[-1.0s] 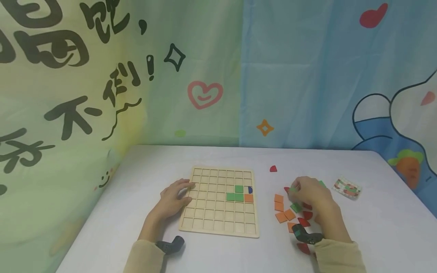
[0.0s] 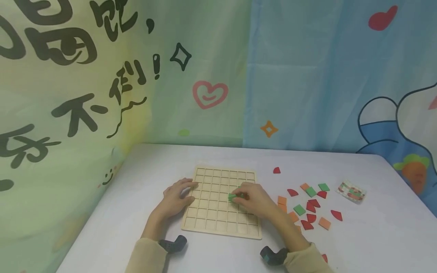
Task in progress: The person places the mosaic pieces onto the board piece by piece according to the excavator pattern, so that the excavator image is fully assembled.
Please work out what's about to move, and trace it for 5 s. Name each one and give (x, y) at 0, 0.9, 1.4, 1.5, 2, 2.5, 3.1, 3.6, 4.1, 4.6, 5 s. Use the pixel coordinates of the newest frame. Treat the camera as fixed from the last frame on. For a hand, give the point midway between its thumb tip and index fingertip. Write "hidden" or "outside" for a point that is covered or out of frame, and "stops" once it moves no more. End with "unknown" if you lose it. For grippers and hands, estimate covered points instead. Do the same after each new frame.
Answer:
green square tile: (233, 197) (224, 196) stops
green square tile: (324, 187) (324, 187) (324, 187) (324, 187) (324, 187) (324, 185) (328, 186) (326, 186) (279, 187) (230, 189) (226, 187)
right hand: (236, 196) (229, 192) (229, 193) (229, 193) (289, 173) (325, 181) (325, 185) (326, 184) unknown

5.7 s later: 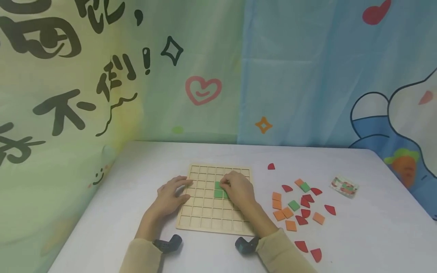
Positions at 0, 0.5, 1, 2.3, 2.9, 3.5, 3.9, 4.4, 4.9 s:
red quarter-circle tile: (271, 166) (271, 166) (270, 167) (269, 174) (229, 185) stops
right hand: (225, 183) (253, 170) (274, 168) (268, 172) (234, 182) (232, 183) (234, 184) (279, 171) (303, 181)

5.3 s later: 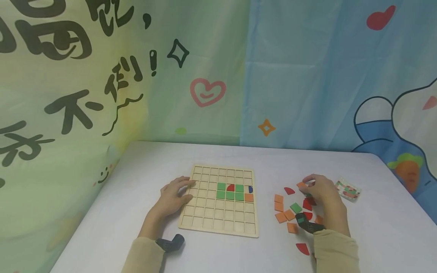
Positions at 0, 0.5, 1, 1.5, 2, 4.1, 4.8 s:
green square tile: (308, 188) (300, 187) (268, 183) (265, 187) (268, 189) stops
red quarter-circle tile: (319, 195) (319, 195) (319, 195) (319, 195) hidden (221, 201) (220, 204)
right hand: (305, 185) (297, 180) (271, 178) (268, 182) (297, 185) (226, 198) (225, 201)

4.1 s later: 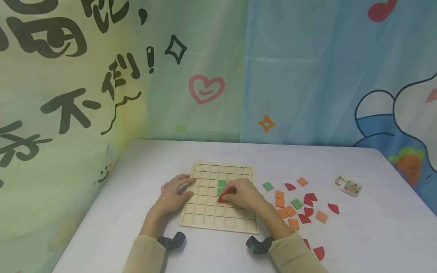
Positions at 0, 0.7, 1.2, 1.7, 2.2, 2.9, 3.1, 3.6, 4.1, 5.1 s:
orange square tile: (279, 195) (279, 195) (279, 195) (279, 195) (279, 194) (277, 195) (277, 195) (253, 192) (236, 197) (230, 201)
right hand: (226, 195) (225, 198) (242, 186) (281, 190) (283, 194) (280, 196) (280, 196) (257, 190) (238, 196) (233, 198)

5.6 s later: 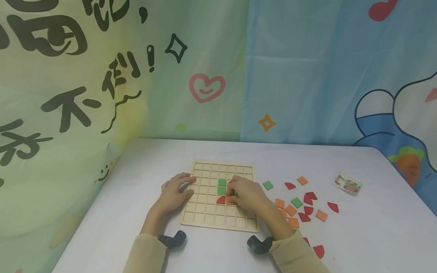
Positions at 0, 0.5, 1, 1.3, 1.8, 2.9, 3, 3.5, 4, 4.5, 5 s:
orange square tile: (302, 180) (302, 180) (302, 180) (303, 180) (303, 178) (254, 185) (246, 192) (241, 201) stops
right hand: (233, 198) (234, 199) (238, 198) (280, 172) (300, 178) (259, 184) (249, 191) (245, 197) (244, 198) (245, 197) (288, 182)

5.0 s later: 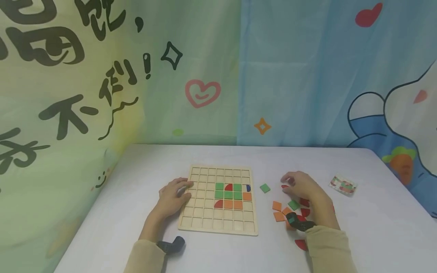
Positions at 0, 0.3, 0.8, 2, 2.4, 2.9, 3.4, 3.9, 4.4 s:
red quarter-circle tile: (285, 186) (286, 186) (281, 183) (245, 200) (247, 202) (247, 204) stops
right hand: (285, 184) (288, 188) (280, 186) (249, 202) (250, 202) (250, 202) (260, 195) (308, 191) (310, 195)

